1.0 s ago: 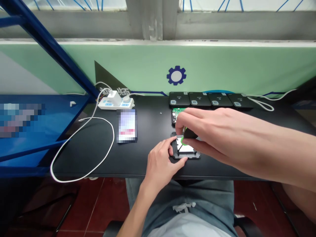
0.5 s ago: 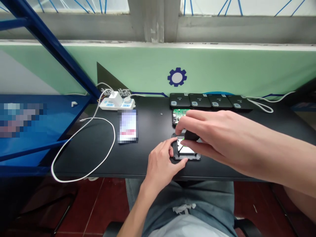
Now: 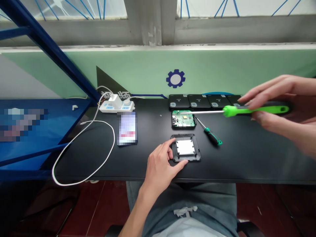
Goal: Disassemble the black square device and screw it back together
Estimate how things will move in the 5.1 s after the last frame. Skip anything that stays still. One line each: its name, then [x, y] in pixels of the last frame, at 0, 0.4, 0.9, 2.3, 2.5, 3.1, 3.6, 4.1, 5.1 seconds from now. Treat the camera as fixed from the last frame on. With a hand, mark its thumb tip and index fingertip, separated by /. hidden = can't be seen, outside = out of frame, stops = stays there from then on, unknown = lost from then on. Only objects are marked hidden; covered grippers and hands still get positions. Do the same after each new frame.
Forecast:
large lime-green and black screwdriver: [242, 111] [242, 133] [231, 133] [237, 133] [220, 127] stops
black square device cover with label: [186, 147] [185, 147] [185, 147] [185, 147] [185, 147] [185, 146] [185, 148] [190, 154] [197, 140]
left hand: [183, 160]/[176, 140] [181, 155]/[174, 140] [167, 146]/[160, 145] [175, 115]/[172, 118] [174, 116]/[172, 115] [173, 118]/[171, 117] [175, 128]/[175, 131] [184, 138]/[184, 138] [193, 144]/[190, 142]
right hand: [248, 112]/[251, 114] [239, 137]/[243, 136] [232, 140]/[232, 141] [230, 141]/[232, 133] [225, 148]/[223, 141] [193, 161]/[191, 159] [193, 159]/[190, 161] [207, 171]/[202, 170] [211, 150]/[219, 134]

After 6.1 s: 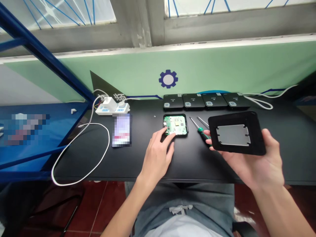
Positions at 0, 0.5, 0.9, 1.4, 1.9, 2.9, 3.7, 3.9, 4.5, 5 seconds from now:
black square device cover with label: [236, 134] [180, 134] [175, 138] [175, 138] [175, 125] [171, 123] [177, 124] [173, 116] [167, 118] [164, 118]
black device case with green circuit board: [176, 125] [166, 140] hidden hidden hidden hidden hidden hidden hidden hidden
left hand: [171, 143]/[176, 135] [154, 148]/[156, 139] [155, 142]/[156, 134] [159, 142]/[161, 138] [172, 120]/[172, 116] [167, 117]/[170, 115] [168, 117]/[169, 124] [165, 116]/[167, 120] [161, 111]/[160, 118] [160, 109]/[161, 114]
right hand: [262, 125]/[223, 121] [177, 150]/[176, 128] [173, 151]/[170, 133] [173, 154]/[169, 134] [174, 139]/[169, 120] [177, 114]/[180, 113] [185, 108]/[181, 110] [187, 107]/[184, 113] [175, 118]/[175, 121] [172, 124]/[175, 122]

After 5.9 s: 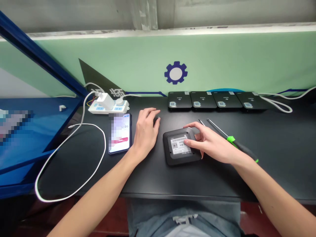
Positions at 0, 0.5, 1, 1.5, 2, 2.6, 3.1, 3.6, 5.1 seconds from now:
large lime-green and black screwdriver: [234, 142] [234, 142] [234, 142] [234, 142] [234, 142] [234, 142] [234, 142] [234, 142] [302, 195]
tiny silver screw: hidden hidden hidden [177, 122] [183, 127] [184, 129] [186, 126] [185, 131] [180, 147]
left hand: [157, 118]/[162, 113] [156, 121]/[165, 120] [155, 120]/[164, 123] [180, 121]/[176, 119] [187, 129]/[183, 124] [188, 127]/[190, 122] [187, 124]/[190, 127] [188, 130]/[186, 130] [185, 153]/[174, 144]
right hand: [183, 140]/[183, 131] [183, 138]/[189, 137] [180, 139]/[187, 137] [186, 128]/[184, 123] [187, 130]/[184, 131] [187, 130]/[186, 133] [190, 126]/[188, 128] [198, 136]/[190, 133] [275, 180]/[274, 171]

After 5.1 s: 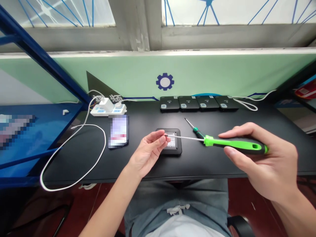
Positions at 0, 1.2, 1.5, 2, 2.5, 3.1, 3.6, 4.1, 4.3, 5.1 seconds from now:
large lime-green and black screwdriver: [225, 143] [229, 129] [211, 121] [198, 118] [183, 112] [183, 113] [182, 116] stops
tiny silver screw: [166, 135] [176, 130] [177, 132] [175, 131] hidden hidden hidden hidden hidden hidden
left hand: [169, 138]/[162, 133] [170, 136]/[168, 131] [175, 136]/[173, 132] [175, 134]/[177, 132] [175, 134]/[176, 130] [174, 134]/[169, 131] [175, 134]/[168, 132] [174, 134]/[166, 132] [174, 134]/[166, 132] [172, 146]/[161, 131]
right hand: [222, 145]/[221, 140] [225, 130]/[226, 127] [211, 127]/[210, 124] [199, 124]/[198, 122] [176, 110]/[186, 107] [177, 111]/[181, 110] [180, 108]/[187, 107] [176, 114]/[186, 110] [177, 112]/[188, 108] [172, 109]/[185, 109]

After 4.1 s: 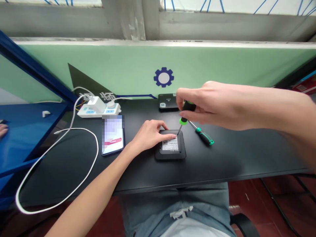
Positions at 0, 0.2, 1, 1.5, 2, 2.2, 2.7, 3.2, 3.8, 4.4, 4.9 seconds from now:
large lime-green and black screwdriver: [186, 115] [185, 113] [185, 115] [186, 117] [186, 114] [186, 115] [187, 115] [187, 118] [185, 116] [185, 114] [212, 104]
black square device cover with label: [170, 145] [170, 145] [171, 145] [171, 145] [171, 145] [171, 144] [171, 146] [172, 145] [172, 145] [171, 147] [175, 155]
left hand: [176, 136]/[167, 134] [176, 136]/[166, 134] [175, 150]/[162, 134] [175, 150]/[164, 133] [175, 149]/[164, 133] [175, 149]/[164, 133] [175, 149]/[164, 133] [175, 149]/[164, 133] [175, 149]/[164, 133] [175, 150]/[163, 133] [141, 115]/[149, 123]
right hand: [182, 117]/[193, 112] [183, 114]/[196, 109] [177, 111]/[191, 109] [179, 109]/[190, 110] [181, 118]/[184, 112] [186, 112]/[188, 113] [185, 121]/[186, 109] [188, 121]/[180, 121] [187, 120]/[179, 114] [179, 117]/[190, 107] [207, 112]/[219, 102]

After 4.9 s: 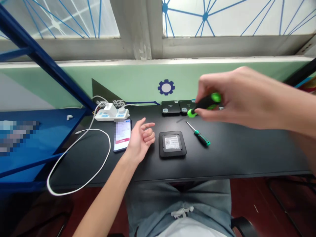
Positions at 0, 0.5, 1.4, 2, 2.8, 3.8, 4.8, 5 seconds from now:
large lime-green and black screwdriver: [199, 108] [181, 157] [167, 168] [180, 166] [184, 178] [201, 168] [215, 132] [214, 123]
left hand: [147, 118]/[153, 125] [158, 137]/[173, 134] [155, 146]/[168, 141] [168, 155]/[168, 162] [176, 167]/[171, 174] [158, 159]/[158, 163] [186, 152]/[183, 153] [180, 143]/[175, 146]
right hand: [197, 114]/[204, 107] [176, 154]/[169, 151] [172, 161]/[164, 160] [175, 157]/[172, 159] [180, 168]/[174, 167] [199, 171]/[195, 167] [200, 139]/[212, 131] [200, 127]/[213, 121]

